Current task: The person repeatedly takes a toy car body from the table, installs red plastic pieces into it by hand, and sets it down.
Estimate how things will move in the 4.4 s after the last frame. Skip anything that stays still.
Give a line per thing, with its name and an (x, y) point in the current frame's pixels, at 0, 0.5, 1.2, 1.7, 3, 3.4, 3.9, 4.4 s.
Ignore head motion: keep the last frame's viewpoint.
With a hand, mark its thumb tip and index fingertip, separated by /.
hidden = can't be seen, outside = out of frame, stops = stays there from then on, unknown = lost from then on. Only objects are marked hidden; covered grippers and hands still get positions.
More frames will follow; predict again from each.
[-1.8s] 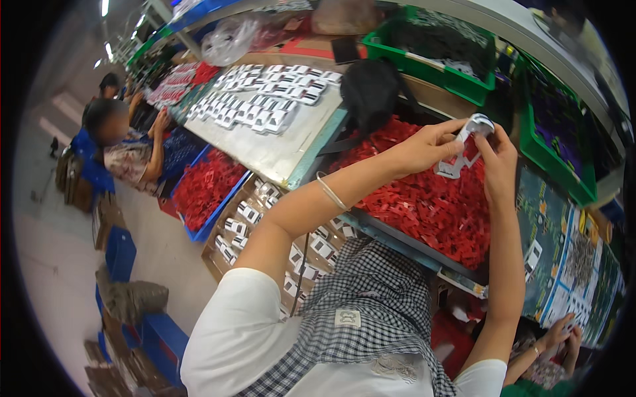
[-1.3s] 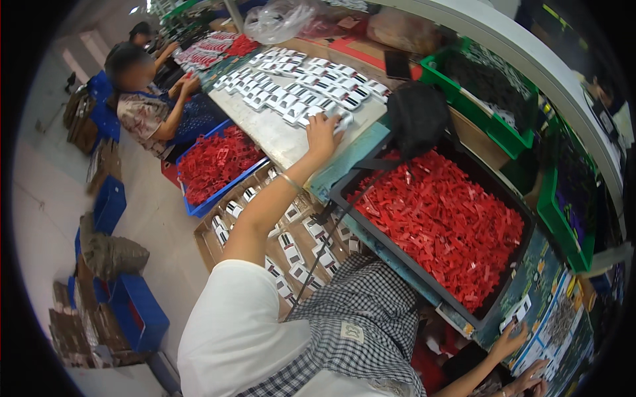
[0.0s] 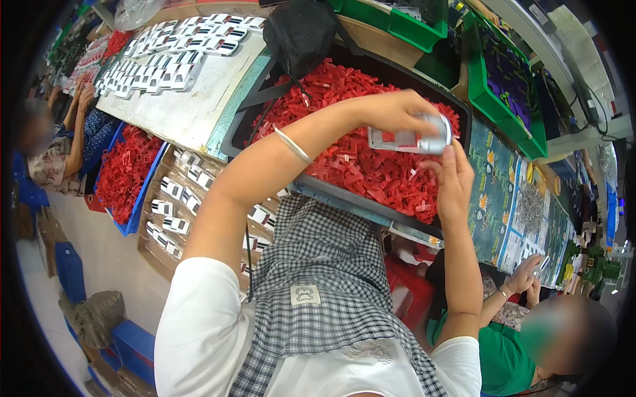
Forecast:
white toy car body: (409, 134) (357, 48) (368, 60) (365, 57) (388, 88) (389, 91) stops
red plastic piece: hidden hidden (375, 120) (386, 97) (394, 92) stops
left hand: (436, 137)/(441, 132) (359, 22)/(370, 26) (375, 35)/(385, 42) (360, 34)/(378, 40) (391, 68)/(401, 73) (393, 71)/(403, 76) stops
right hand: (449, 145)/(436, 133) (335, 152)/(328, 139) (374, 123)/(371, 115) (389, 103)/(391, 97) (396, 103)/(396, 95) stops

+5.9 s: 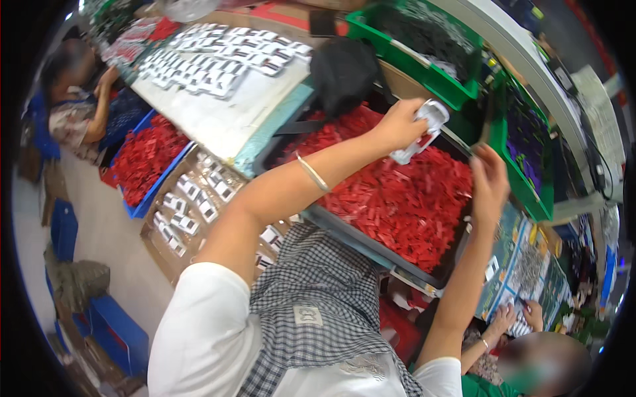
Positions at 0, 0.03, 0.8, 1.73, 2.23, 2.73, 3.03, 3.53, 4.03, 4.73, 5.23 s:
white toy car body: (419, 132) (416, 124) (245, 93) (219, 84) stops
white toy car body: (491, 269) (491, 269) (484, 274) (459, 229) (419, 154) (413, 147) (413, 155) (413, 155) (419, 158) (421, 159) (421, 163)
red plastic piece: hidden hidden hidden hidden (440, 185) (436, 192) (444, 169) (424, 151) (431, 154) stops
left hand: (425, 125)/(428, 119) (424, 117)/(427, 109) (262, 97)/(261, 79) (432, 170)/(458, 149) (428, 135)/(432, 137) (422, 133)/(429, 131) (428, 131)/(434, 139) (427, 135)/(434, 142) (432, 143)/(438, 146) (426, 148)/(430, 145) (430, 153)/(428, 150)
right hand: (474, 160)/(483, 147) (482, 172)/(491, 160) (472, 282)/(484, 278) (488, 248)/(482, 236) (444, 188)/(445, 183) (440, 197)/(444, 193) (441, 172)/(445, 167) (423, 160)/(423, 154) (429, 157)/(438, 148) (427, 157)/(444, 139) (432, 156)/(436, 143)

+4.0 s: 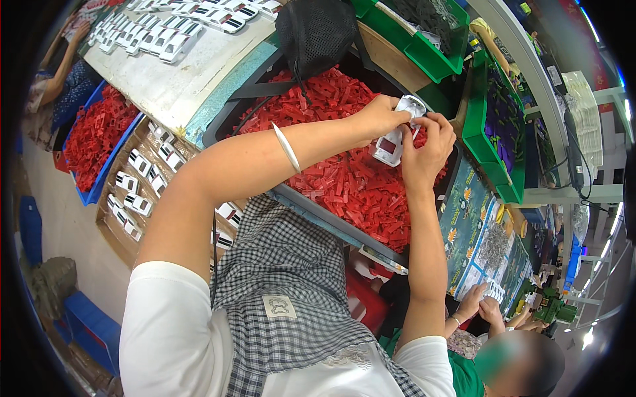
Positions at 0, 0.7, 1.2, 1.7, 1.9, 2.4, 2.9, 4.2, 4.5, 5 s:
white toy car body: (399, 131) (400, 132) (401, 136) (403, 132) (407, 110) (202, 39) (184, 44) stops
white toy car body: hidden hidden (458, 250) (458, 250) (458, 250) (450, 252) (459, 249) (391, 124) (394, 127) (393, 130)
left hand: (410, 115)/(416, 119) (402, 119)/(407, 116) (408, 126)/(404, 122) (409, 126)/(405, 120) (408, 102)/(406, 93) (215, 49)/(211, 31) (204, 48)/(199, 32) (402, 104)/(405, 113) (403, 109)/(406, 117) (406, 111)/(407, 119)
right hand: (406, 129)/(417, 122) (404, 129)/(423, 112) (409, 129)/(413, 116) (409, 127)/(417, 117) (438, 153)/(450, 139) (434, 259)/(450, 256) (464, 265)/(467, 260) (400, 171)/(411, 157) (402, 173)/(403, 160) (400, 171)/(402, 165)

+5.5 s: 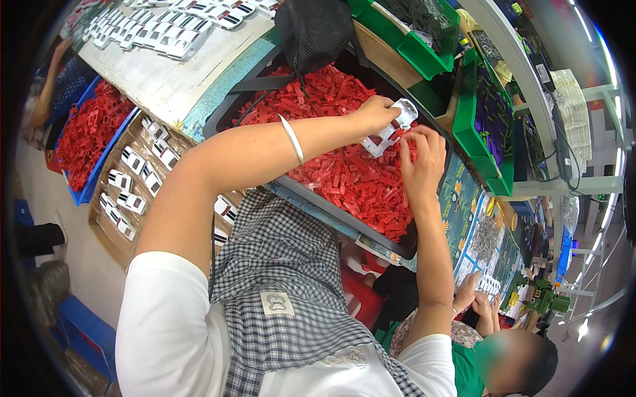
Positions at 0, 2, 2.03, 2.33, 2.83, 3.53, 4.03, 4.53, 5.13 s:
white toy car body: (391, 127) (397, 135) (398, 136) (397, 134) (400, 135) (340, 18) (211, 63) (198, 39) (183, 38)
white toy car body: hidden hidden hidden hidden (456, 250) (456, 250) (443, 244) (444, 248) (444, 235)
red plastic piece: (399, 134) (401, 132) (401, 132) (400, 131) (401, 132) (343, 15) hidden hidden hidden
left hand: (400, 111)/(402, 116) (403, 130)/(403, 121) stops
right hand: (405, 143)/(408, 139) (407, 127)/(412, 113) (407, 127)/(412, 113) (407, 127)/(411, 114) (406, 128)/(411, 117) (456, 203)/(465, 196) (439, 248)/(446, 249) (434, 248)/(451, 247) (444, 250)/(453, 248)

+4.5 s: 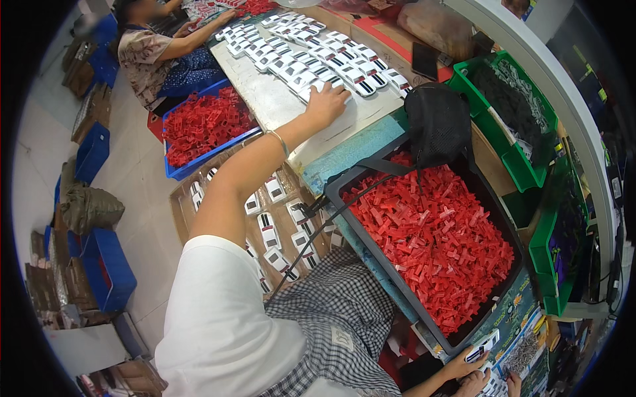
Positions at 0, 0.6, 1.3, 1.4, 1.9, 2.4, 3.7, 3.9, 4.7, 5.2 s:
white toy car body: (329, 96) (316, 90) stops
white toy car body: (482, 347) (486, 330) (492, 291) (499, 260) (481, 214) (491, 222) (491, 225) (489, 225) (492, 231) (495, 230)
red plastic piece: hidden hidden hidden hidden (457, 282) (491, 225) (478, 214) (474, 211) (478, 215) (482, 215)
left hand: (340, 107)/(345, 96) (384, 120)/(391, 100) (487, 255)/(499, 250) (489, 232)/(500, 223) (475, 192)/(478, 180) (481, 196)/(482, 191) (480, 191)/(480, 201) (478, 191)/(479, 200) (479, 202)/(483, 207) (480, 205)/(485, 205)
right hand: (473, 348)/(489, 351) (482, 351)/(491, 352) (478, 290)/(489, 277) (468, 288)/(477, 274) (453, 289)/(456, 285) (490, 230)/(496, 227) (463, 229)/(471, 224) (464, 224)/(470, 222) (477, 220)/(482, 215) (481, 219)/(493, 214)

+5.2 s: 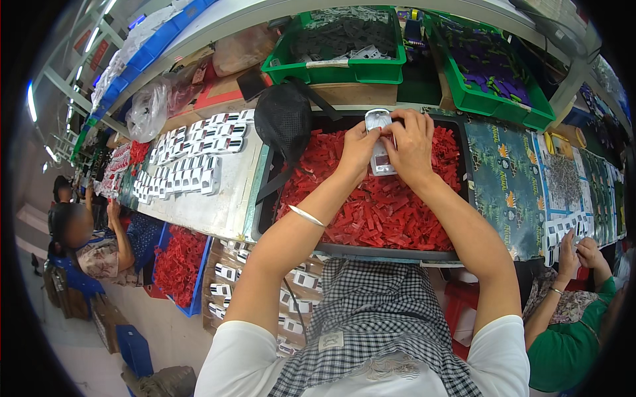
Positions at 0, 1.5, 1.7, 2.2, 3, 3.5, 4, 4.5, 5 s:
white toy car body: (381, 142) (384, 140) (387, 143) (220, 157) (209, 176) (207, 181) stops
white toy car body: hidden (513, 220) (513, 220) (512, 216) (510, 221) (516, 192) (367, 138) (351, 127) (357, 132)
left hand: (379, 129)/(385, 124) (385, 129)/(383, 121) (384, 132)/(382, 123) (232, 159)/(228, 146) (226, 173)/(218, 162) (310, 149)/(306, 119) (387, 126)/(389, 120) (366, 108)/(370, 107) (376, 112)/(380, 114)
right hand: (388, 138)/(390, 125) (389, 128)/(392, 129) (396, 134)/(396, 127) (519, 220)/(528, 213) (507, 231)/(523, 217) (537, 210)/(532, 198) (418, 166)/(416, 152) (399, 156)/(399, 148) (410, 145)/(404, 138)

